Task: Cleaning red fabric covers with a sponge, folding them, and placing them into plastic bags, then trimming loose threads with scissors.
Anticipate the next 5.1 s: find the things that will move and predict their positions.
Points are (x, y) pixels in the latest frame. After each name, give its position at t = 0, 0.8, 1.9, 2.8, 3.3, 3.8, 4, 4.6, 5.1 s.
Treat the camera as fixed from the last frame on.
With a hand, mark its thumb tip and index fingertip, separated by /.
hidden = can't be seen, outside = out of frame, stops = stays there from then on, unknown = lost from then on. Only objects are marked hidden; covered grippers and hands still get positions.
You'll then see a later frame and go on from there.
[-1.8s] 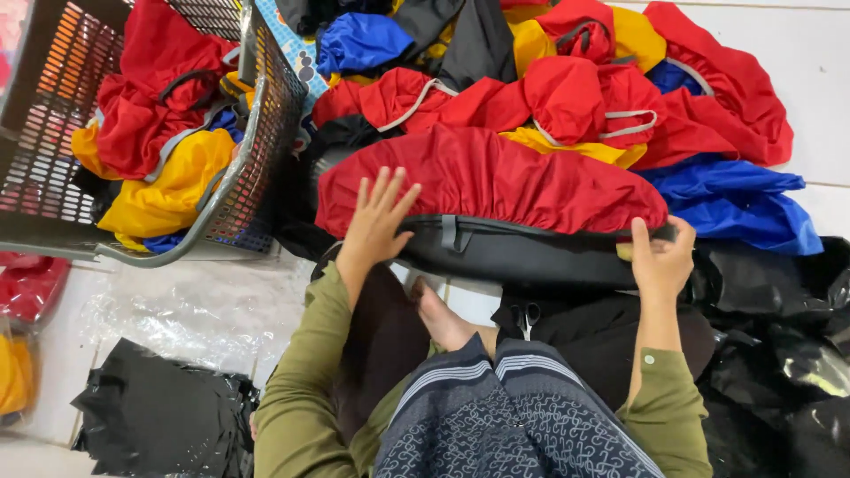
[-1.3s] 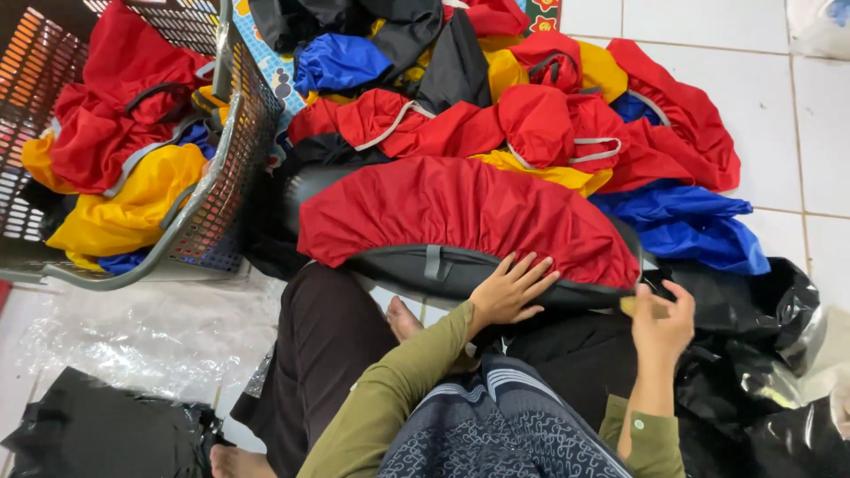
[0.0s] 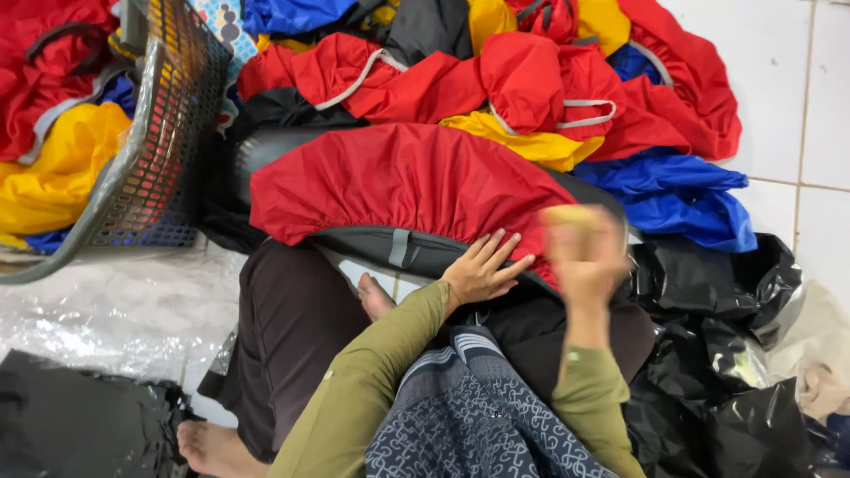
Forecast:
red fabric cover: (425, 186) (431, 194) (438, 190) (431, 197) (439, 198) (439, 202) (438, 191) (460, 197) (451, 197)
yellow sponge: (568, 219) (587, 192) (441, 199) (423, 148) (419, 130) (358, 122) (361, 135) (371, 177) (379, 213)
left hand: (517, 283)/(534, 258) (520, 282)/(531, 255) (439, 278)/(449, 239) (387, 224)/(348, 188) (399, 238)/(330, 195) (396, 243)/(332, 195) (390, 240)/(331, 200) (382, 233)/(342, 201) (300, 221)/(212, 197)
right hand: (560, 225)/(592, 211) (577, 190)/(601, 180) (436, 208)/(439, 201) (420, 145)/(428, 127) (415, 123)/(424, 103) (357, 119)/(361, 109) (297, 200)/(301, 190) (259, 198)/(273, 191) (367, 222)/(381, 187)

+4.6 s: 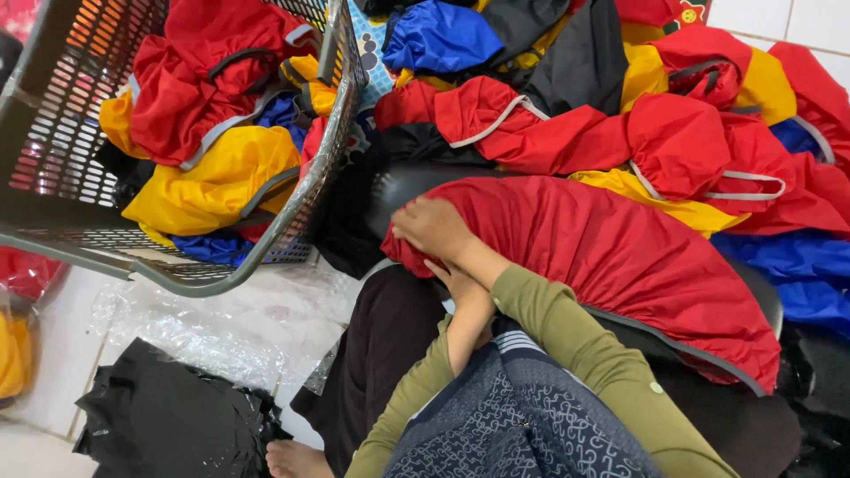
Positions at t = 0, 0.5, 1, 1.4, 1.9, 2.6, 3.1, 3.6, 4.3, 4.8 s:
red fabric cover: (584, 250) (584, 252) (601, 262) (627, 262) (632, 269) (619, 255) (609, 256) (603, 260) (578, 246) (575, 244)
yellow sponge: (506, 221) (512, 260) (480, 263) (609, 260) (502, 222) (787, 334) (742, 356) (765, 371) (650, 306) (736, 258)
left hand: (491, 273)/(457, 236) (421, 253)/(344, 220) (468, 240)/(442, 244) (549, 283)/(545, 273) (571, 300)/(571, 283) (562, 282)/(577, 261) (587, 312)/(599, 287) (714, 392)/(690, 374) (596, 319)/(609, 285) (600, 317)/(602, 283)
right hand: (391, 227)/(403, 221) (496, 267)/(519, 234) (485, 269)/(487, 254) (595, 259)/(605, 253) (507, 225)/(506, 213) (772, 323)/(804, 347) (706, 342)/(747, 356) (708, 353)/(738, 354) (612, 303)/(629, 293) (749, 249)/(756, 266)

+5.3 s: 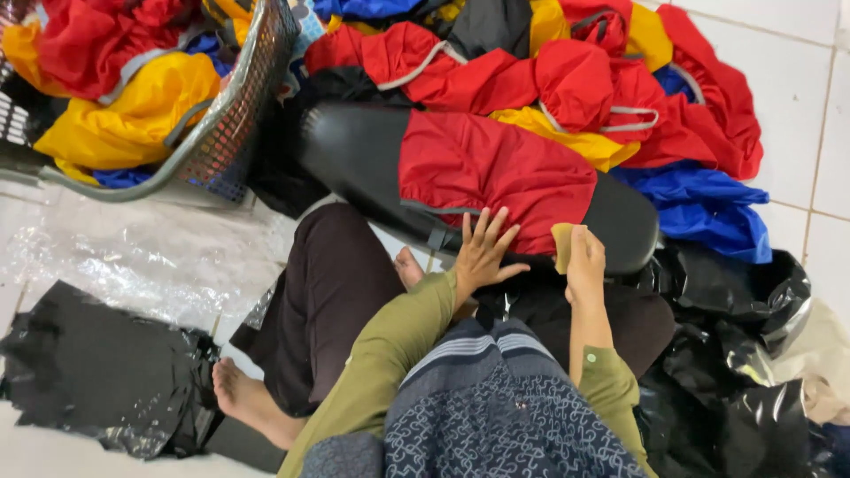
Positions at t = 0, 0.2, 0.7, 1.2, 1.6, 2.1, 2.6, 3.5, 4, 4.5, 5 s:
red fabric cover: (494, 175) (496, 177) (489, 181) (486, 171) (487, 172) (480, 174) (466, 182) (479, 205) (479, 205) (478, 197) (502, 174)
yellow sponge: (562, 246) (546, 271) (491, 247) (494, 201) (483, 209) (563, 200) (584, 205) (527, 159) (516, 146) (527, 180) (575, 201)
left hand: (530, 271)/(517, 223) (536, 270)/(524, 237) (473, 233)/(449, 213) (469, 228)/(474, 197) (471, 235)/(472, 209) (513, 251)/(507, 214) (452, 210)/(428, 189) (437, 199)/(434, 191) (433, 198)/(426, 187) (443, 197)/(422, 187) (473, 213)/(476, 203)
right hand: (579, 226)/(576, 230) (564, 249)/(557, 242) (488, 239)/(506, 244) (489, 203)/(507, 198) (481, 208)/(497, 207) (566, 191)/(577, 208) (596, 195)/(594, 215) (524, 157)/(540, 167) (510, 147)/(525, 152) (523, 184)/(538, 188) (578, 194)/(587, 211)

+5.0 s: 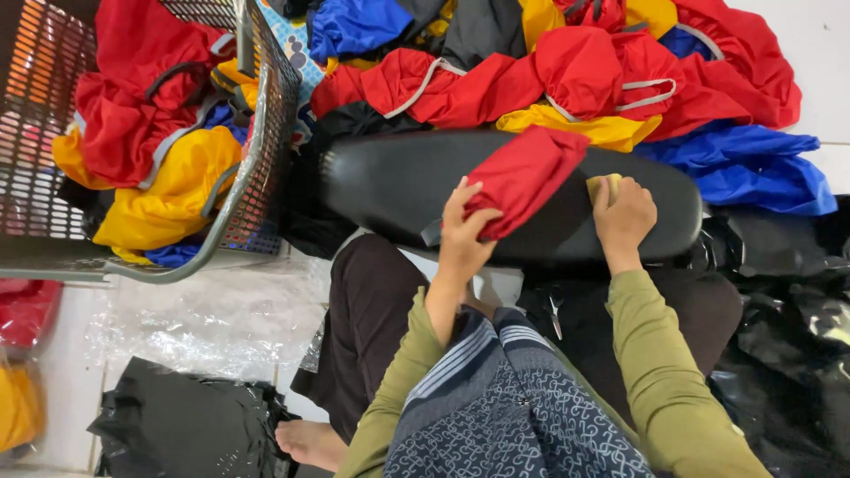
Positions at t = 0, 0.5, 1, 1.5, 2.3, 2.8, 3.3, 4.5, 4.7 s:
red fabric cover: (521, 179) (540, 192) (544, 192) (535, 199) (532, 205) (532, 212) (531, 199) (518, 270) (518, 260)
yellow sponge: (602, 187) (502, 208) (492, 205) (635, 184) (635, 191) stops
left hand: (499, 222)/(500, 214) (505, 272)/(533, 247) (510, 269)/(535, 245) (520, 255)/(530, 210) (538, 259)/(534, 223) (545, 240)/(525, 194) (525, 215)/(520, 186) (513, 253)/(501, 240) (496, 248)/(497, 248)
right hand: (603, 180)/(616, 195) (494, 208)/(511, 203) (487, 201)/(503, 200) (607, 213)/(625, 200) (553, 239)/(548, 235) (547, 226)/(567, 208) (511, 245)/(518, 202) (595, 271)/(544, 252) (531, 294)/(526, 256)

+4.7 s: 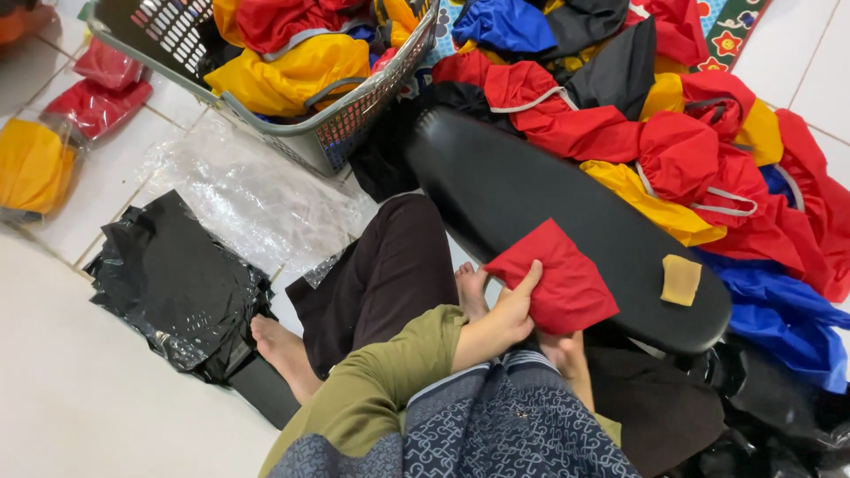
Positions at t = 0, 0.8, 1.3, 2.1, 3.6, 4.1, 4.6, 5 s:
red fabric cover: (555, 279) (634, 293) (630, 293) (623, 297) (598, 302) (561, 305) (590, 300) (576, 303)
clear plastic bag: hidden hidden (405, 179) (543, 204) (553, 191) (548, 203) (595, 227) (592, 226)
left hand: (544, 257)/(538, 262) (320, 252)/(306, 232) (419, 201)/(412, 198) (521, 268)/(550, 250) (579, 259)/(602, 235) (583, 278)/(612, 261) (591, 315)/(620, 300) (563, 263)/(524, 252)
right hand: (554, 311)/(564, 280) (641, 302)/(645, 290) (634, 302)/(646, 287) (629, 304)/(648, 292) (594, 305)/(630, 291) (554, 293)/(573, 277) (598, 290)/(610, 282) (593, 297)/(598, 292)

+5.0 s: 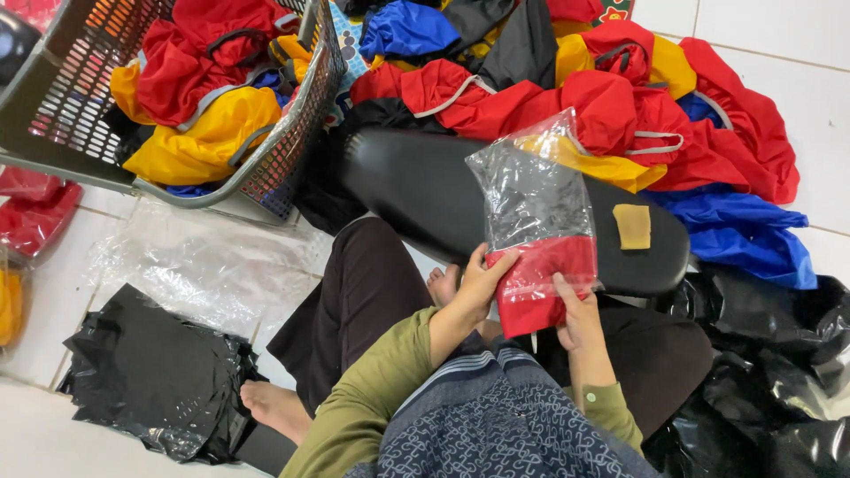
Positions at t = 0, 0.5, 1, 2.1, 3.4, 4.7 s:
red fabric cover: (542, 283) (534, 265) (531, 247) (537, 168) (504, 191) (501, 196)
clear plastic bag: (534, 206) (531, 228) (525, 227) (559, 192) (501, 221) (496, 224)
left hand: (515, 250)/(482, 247) (534, 272)/(488, 238) (533, 267)/(494, 243) (508, 279)/(504, 256) (504, 198)/(510, 165) (454, 238)/(485, 218)
right hand: (555, 273)/(559, 266) (530, 279)/(544, 266) (556, 285)/(556, 277) (630, 187)/(563, 160) (500, 196)/(512, 167) (544, 258)/(516, 237)

